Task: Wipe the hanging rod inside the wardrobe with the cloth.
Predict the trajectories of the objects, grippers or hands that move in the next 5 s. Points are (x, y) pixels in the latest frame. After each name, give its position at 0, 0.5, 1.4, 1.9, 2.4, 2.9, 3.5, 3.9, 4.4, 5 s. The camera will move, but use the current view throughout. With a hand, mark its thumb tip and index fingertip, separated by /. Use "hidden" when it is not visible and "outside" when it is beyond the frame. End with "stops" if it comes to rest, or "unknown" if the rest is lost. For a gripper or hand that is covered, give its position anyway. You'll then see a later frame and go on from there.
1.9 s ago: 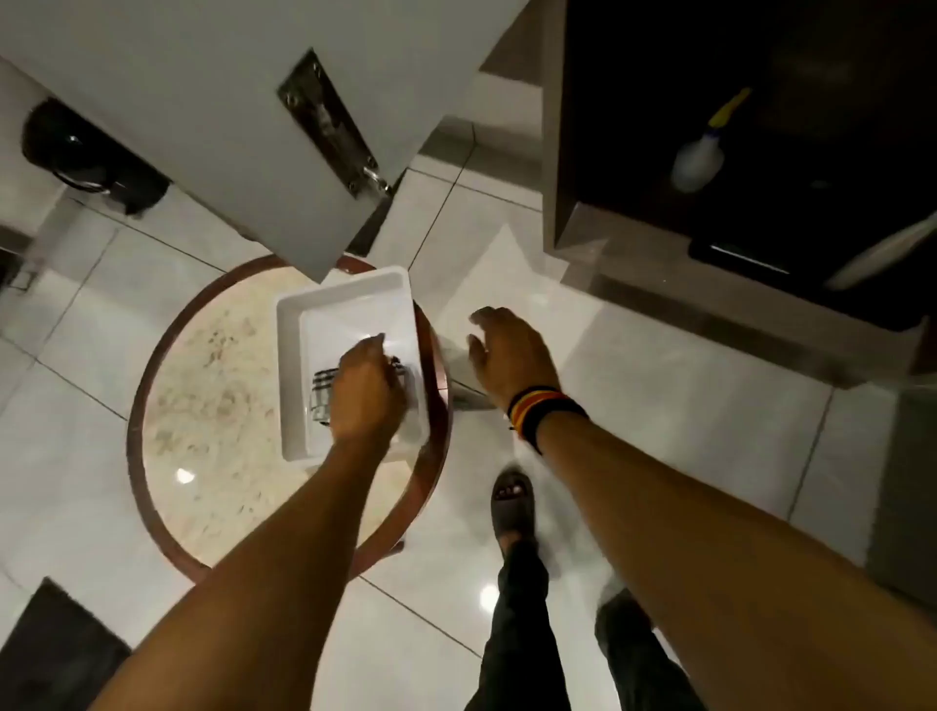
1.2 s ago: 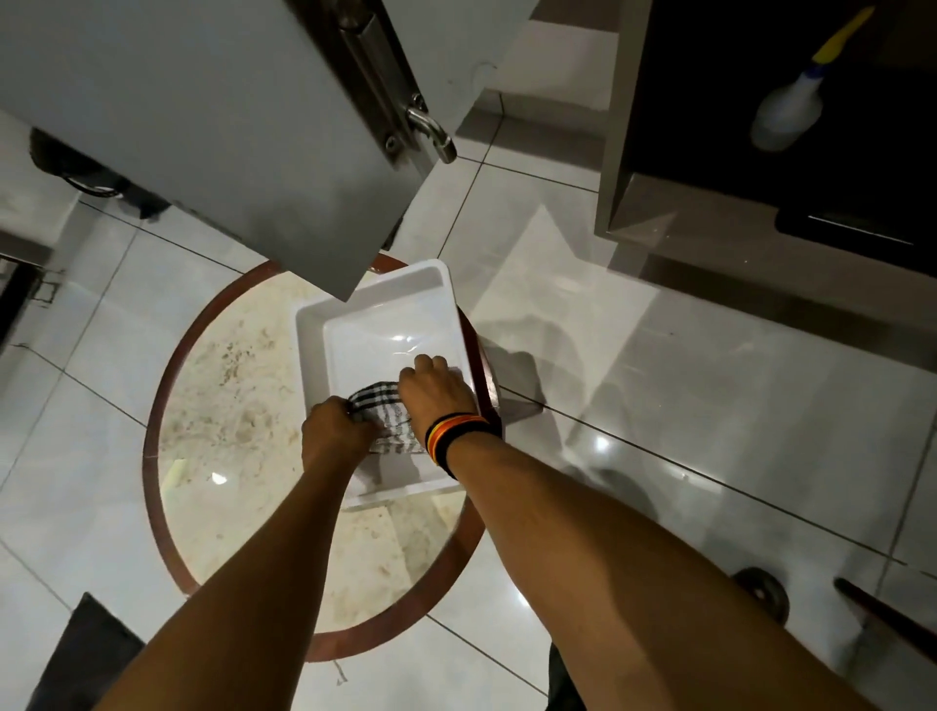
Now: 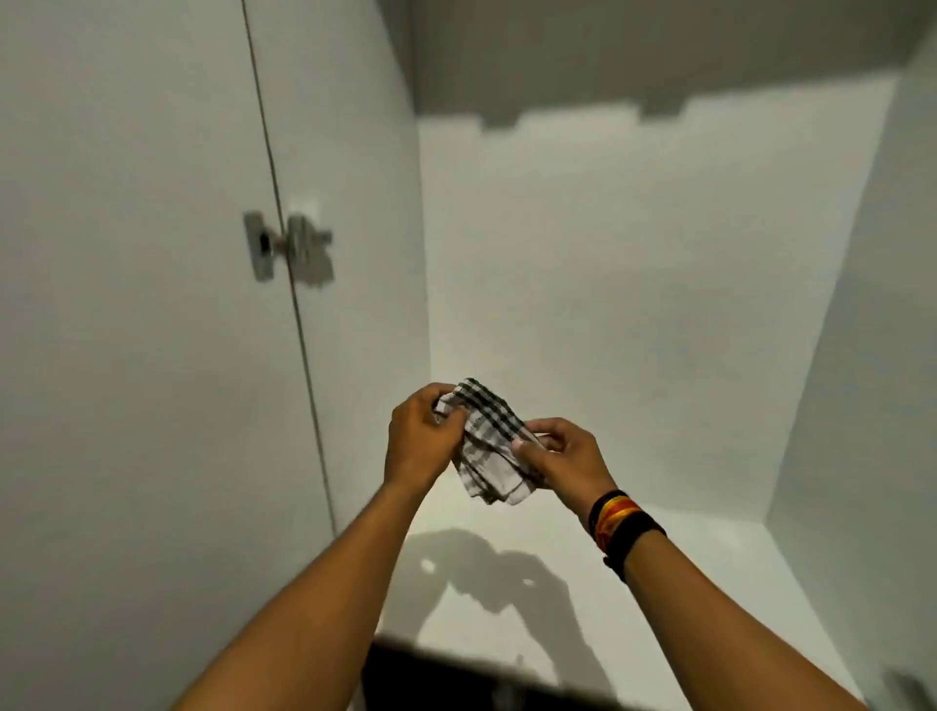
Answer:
black and white checkered cloth: (490, 443) outside outside outside outside outside outside outside outside outside
left hand: (461, 409)/(468, 396) outside outside outside outside outside outside outside outside outside
right hand: (517, 446)/(524, 437) (560, 4)/outside outside outside outside outside outside outside outside outside

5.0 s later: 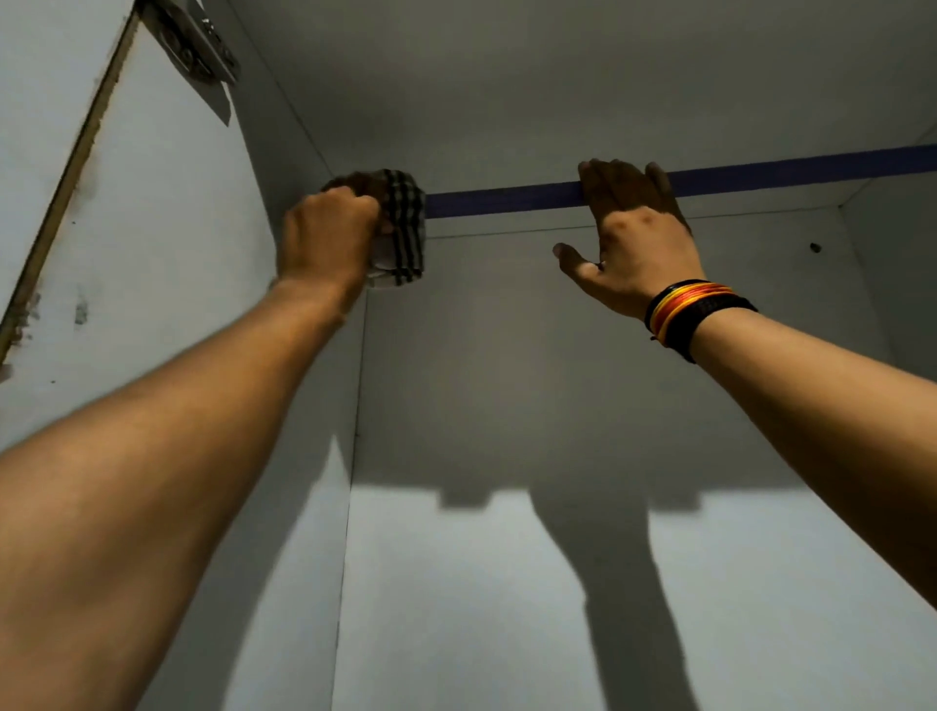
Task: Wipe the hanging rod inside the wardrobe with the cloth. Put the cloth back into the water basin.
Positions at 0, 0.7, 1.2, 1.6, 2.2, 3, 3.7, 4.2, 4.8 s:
black and white checkered cloth: (392, 226) (361, 222) (562, 212) (535, 219) (632, 191) hidden hidden hidden hidden
left hand: (359, 227)/(352, 213) (311, 241)/(318, 225) (534, 187)/(536, 191) (566, 160)/(510, 149) (616, 158)/(582, 187) outside unknown
right hand: (560, 243)/(593, 160) (576, 244)/(595, 161) (604, 229)/(604, 191) (560, 233)/(550, 253) (706, 131)/(635, 158) outside unknown

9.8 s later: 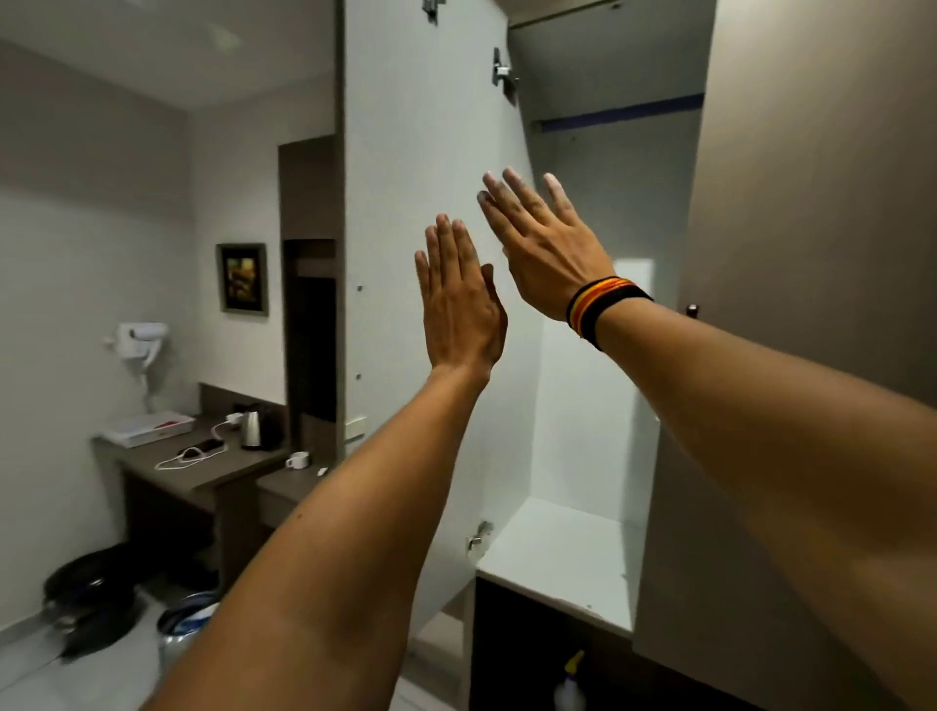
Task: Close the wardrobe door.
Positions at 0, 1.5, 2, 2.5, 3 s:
brown wooden wardrobe door with inner latch: (410, 308) (493, 403) (572, 325) stops
left hand: (484, 264)/(451, 225) (473, 358)/(496, 366) (623, 365)/(632, 372) (639, 360)/(653, 362) (647, 331)/(645, 308)
right hand: (518, 242)/(490, 189) (460, 323)/(473, 310) (630, 328)/(623, 327) (655, 340)/(648, 332) (667, 308)/(665, 273)

